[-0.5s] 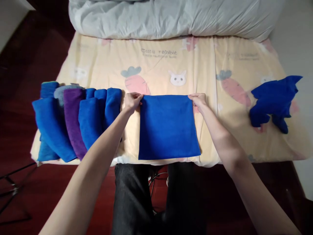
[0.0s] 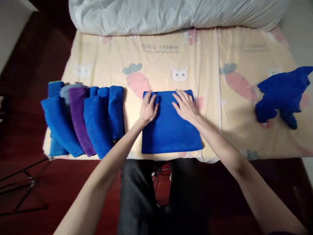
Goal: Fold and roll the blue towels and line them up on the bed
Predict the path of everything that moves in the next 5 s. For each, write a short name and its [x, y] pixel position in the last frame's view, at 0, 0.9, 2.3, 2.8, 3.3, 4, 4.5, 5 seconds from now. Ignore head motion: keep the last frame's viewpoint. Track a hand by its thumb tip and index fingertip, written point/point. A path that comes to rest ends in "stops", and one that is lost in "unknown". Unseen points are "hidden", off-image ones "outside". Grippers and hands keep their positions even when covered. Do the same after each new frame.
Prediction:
blue towel: [171, 124] [170, 126] [171, 126] [170, 132] [170, 129] [168, 132] stops
left hand: [157, 103]/[155, 94] [143, 161]/[142, 148] [144, 153]/[149, 147] [141, 157]/[147, 152] [137, 154]/[143, 148] [140, 147]/[140, 144] [138, 149]/[138, 144] [139, 149]/[142, 144]
right hand: [175, 103]/[175, 94] [195, 151]/[199, 139] [199, 153]/[196, 147] [198, 157]/[194, 153] [199, 154]/[194, 147] [197, 150]/[195, 149] stops

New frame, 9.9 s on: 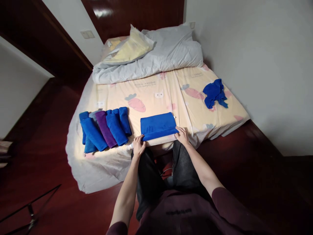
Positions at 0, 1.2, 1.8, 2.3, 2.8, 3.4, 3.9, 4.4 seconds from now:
blue towel: [158, 127] [158, 131] [158, 131] [159, 131] [158, 130] [158, 130] [159, 130] [159, 134]

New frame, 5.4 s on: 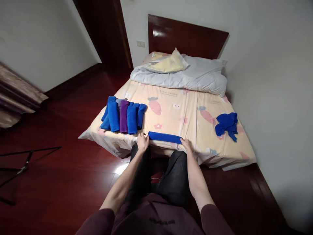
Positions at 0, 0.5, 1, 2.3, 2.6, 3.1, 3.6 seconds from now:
blue towel: [164, 138] [167, 137] [168, 134] [149, 117] stops
left hand: [149, 136]/[147, 135] [158, 130]/[157, 135] [157, 125]/[154, 123] [151, 131]/[149, 127] stops
right hand: [181, 138]/[181, 143] [182, 138]/[181, 142] [181, 136]/[184, 130] [139, 112]/[145, 111] [137, 115]/[144, 112] stops

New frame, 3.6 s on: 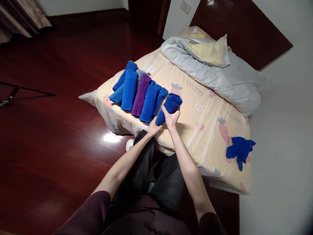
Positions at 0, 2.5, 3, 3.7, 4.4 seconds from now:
blue towel: [239, 148] [231, 147] [200, 167] [201, 165] [201, 178]
right hand: [163, 106]/[172, 102] [217, 155]/[218, 152] [188, 205]/[186, 192] [185, 194]/[179, 189] [179, 215]/[184, 232]

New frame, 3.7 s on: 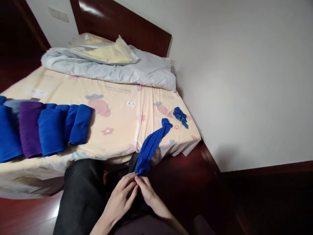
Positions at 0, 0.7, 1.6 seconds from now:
blue towel: [151, 146] [155, 155] [154, 159]
left hand: [136, 187]/[140, 180] [141, 201]/[142, 184] [132, 186]/[131, 179]
right hand: [137, 178]/[135, 179] [134, 199]/[144, 205] [126, 210]/[131, 195]

